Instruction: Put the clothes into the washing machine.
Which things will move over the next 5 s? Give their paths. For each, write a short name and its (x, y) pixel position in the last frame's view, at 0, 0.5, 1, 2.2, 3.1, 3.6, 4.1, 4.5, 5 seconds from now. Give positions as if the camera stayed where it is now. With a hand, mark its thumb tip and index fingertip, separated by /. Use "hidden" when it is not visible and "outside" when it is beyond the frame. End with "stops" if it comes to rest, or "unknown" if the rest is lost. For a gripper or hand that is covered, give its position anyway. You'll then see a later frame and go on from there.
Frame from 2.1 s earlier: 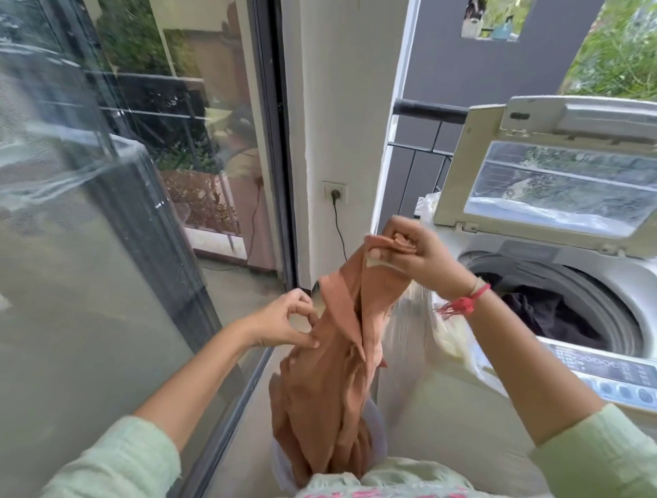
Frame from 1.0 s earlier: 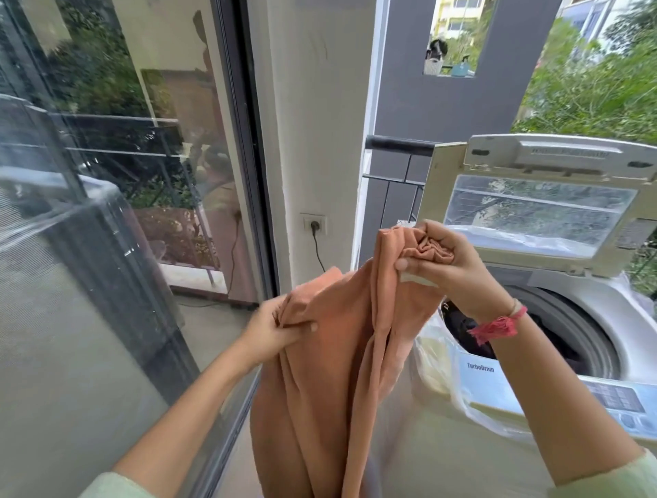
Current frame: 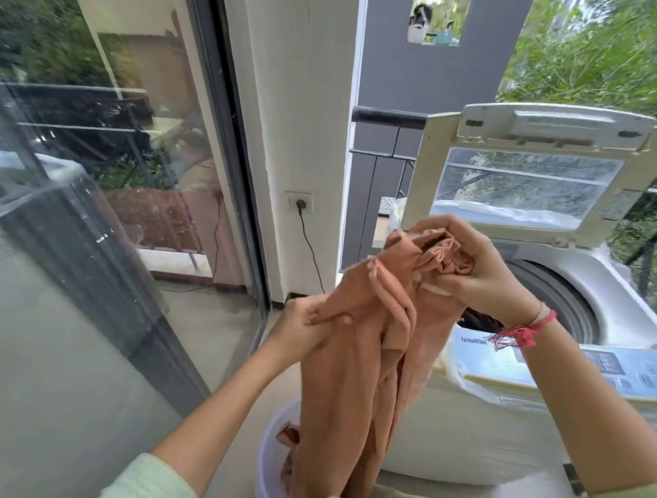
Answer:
peach-orange cloth: (364, 354) (341, 367) (336, 349) (501, 311) (459, 312) (490, 270) (432, 320) (418, 325) (443, 285)
left hand: (352, 323)/(354, 317) (327, 276)/(316, 265) (323, 362)/(273, 302) (505, 300)/(482, 256) (381, 354)/(389, 340) (496, 291)/(476, 265) (383, 369)/(350, 323) (389, 342)/(368, 320) (495, 306)/(475, 290)
right hand: (412, 282)/(411, 242) (336, 304)/(332, 258) (348, 246)/(348, 232) (531, 288)/(516, 270) (440, 296)/(430, 283) (571, 236)/(555, 220) (427, 303)/(401, 264) (423, 291)/(413, 292) (523, 310)/(503, 279)

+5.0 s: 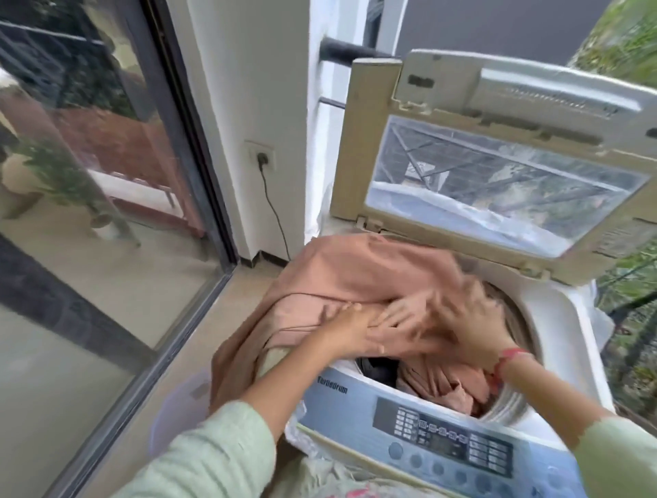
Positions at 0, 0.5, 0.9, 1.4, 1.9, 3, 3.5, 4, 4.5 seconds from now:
peach-orange cloth: (349, 298) (316, 327) (318, 324) (350, 320) (321, 306) (415, 329) (412, 338) (408, 350) (418, 333)
left hand: (386, 345)/(378, 314) (263, 365)/(249, 304) (254, 306)/(256, 299) (354, 329)/(350, 292) (248, 382)/(232, 321) (415, 343)/(410, 322) (391, 350)/(390, 289) (366, 382)/(377, 320) (401, 341)/(393, 318)
right hand: (442, 349)/(434, 304) (266, 319)/(265, 279) (308, 279)/(296, 277) (392, 366)/(400, 326) (262, 335)/(265, 303) (473, 373)/(457, 343) (435, 358)/(428, 304) (426, 374)/(438, 327) (440, 312)/(437, 296)

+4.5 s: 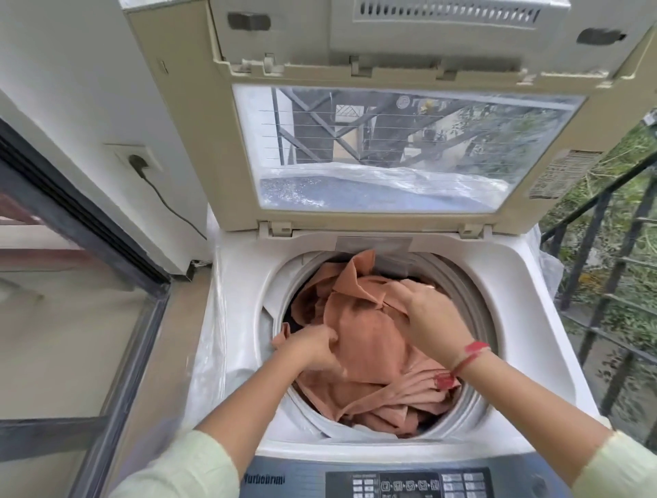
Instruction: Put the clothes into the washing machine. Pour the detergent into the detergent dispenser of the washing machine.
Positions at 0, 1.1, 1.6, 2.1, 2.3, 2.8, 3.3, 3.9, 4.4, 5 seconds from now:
peach-orange cloth: (364, 344) (362, 364) (372, 355) (376, 341) (375, 340) (374, 348) stops
left hand: (349, 357)/(337, 325) (346, 387)/(335, 317) (350, 397)/(352, 312) (368, 360)/(364, 299) (367, 356)/(365, 296) (370, 332)/(352, 311) (271, 420)/(275, 401) outside outside outside
right hand: (383, 316)/(375, 296) (355, 333)/(378, 298) (397, 414)/(391, 332) (404, 334)/(407, 314) (404, 338)/(404, 313) (416, 361)/(408, 323) (393, 416)/(387, 400) outside outside outside

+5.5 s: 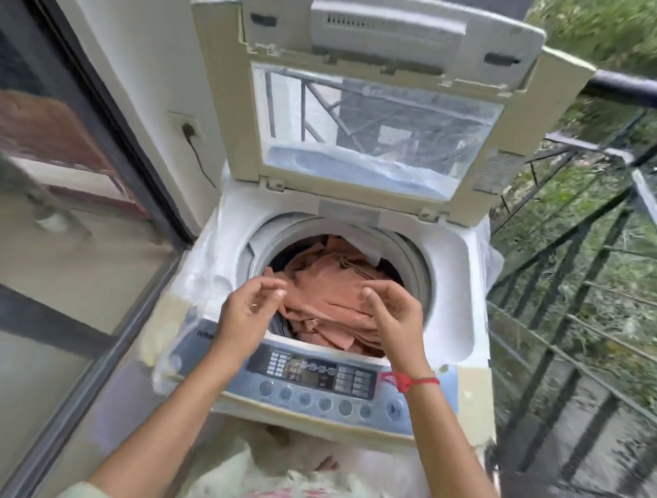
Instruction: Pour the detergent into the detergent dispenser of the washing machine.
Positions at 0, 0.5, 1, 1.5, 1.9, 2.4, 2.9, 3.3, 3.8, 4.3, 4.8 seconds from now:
left hand: (285, 292)/(288, 286) (311, 213)/(320, 232) (308, 191)/(340, 218) (330, 210)/(336, 223) (329, 221)/(331, 235) (311, 221)/(309, 238) (178, 270)/(184, 268) outside unknown
right hand: (365, 291)/(358, 290) (376, 235)/(371, 234) (389, 203)/(359, 225) (360, 216)/(354, 225) (359, 227)/(354, 235) (354, 232)/(354, 251) (298, 265)/(293, 263) outside outside unknown

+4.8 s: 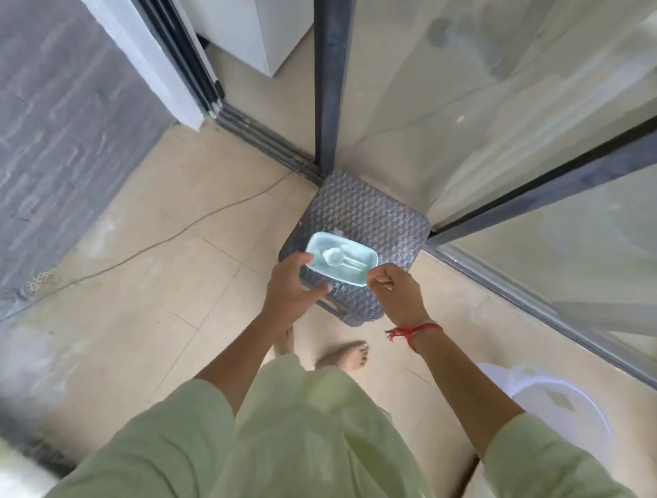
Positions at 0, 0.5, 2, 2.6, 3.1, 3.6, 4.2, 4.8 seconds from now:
small pale detergent scoop: (339, 259) (337, 258) (343, 261) (342, 255) (352, 255) (592, 441) hidden hidden
left hand: (330, 284)/(313, 258) (321, 278)/(331, 227) (323, 275)/(329, 225) (321, 276)/(326, 225) (325, 285)/(321, 218) (456, 375)/(449, 291) outside outside
right hand: (376, 284)/(367, 281) (350, 265)/(349, 255) (352, 267)/(352, 265) (346, 261)/(350, 259) (361, 267)/(365, 261) (565, 441)/(577, 446) outside unknown

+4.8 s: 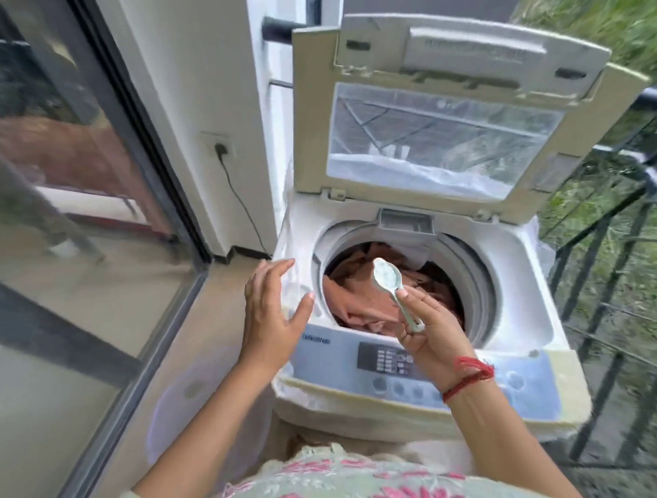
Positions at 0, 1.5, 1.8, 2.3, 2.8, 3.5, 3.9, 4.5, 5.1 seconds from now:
small pale detergent scoop: (390, 282) (416, 210) (421, 204) (423, 195) (416, 202) (413, 205) (457, 237) (442, 244) (428, 240)
left hand: (308, 290)/(290, 263) (384, 228)/(377, 237) (385, 227)/(378, 235) (384, 226)/(378, 234) (385, 227)/(378, 235) (382, 226)/(370, 238) (376, 232)/(363, 235) (385, 227)/(369, 230) (378, 217)/(383, 215)
right hand: (394, 294)/(390, 288) (422, 217)/(423, 215) (430, 211)/(429, 209) (433, 201)/(432, 202) (430, 207)/(428, 211) (428, 209)/(426, 214) (451, 245)/(448, 240) (421, 240)/(426, 243) (417, 223)/(417, 228)

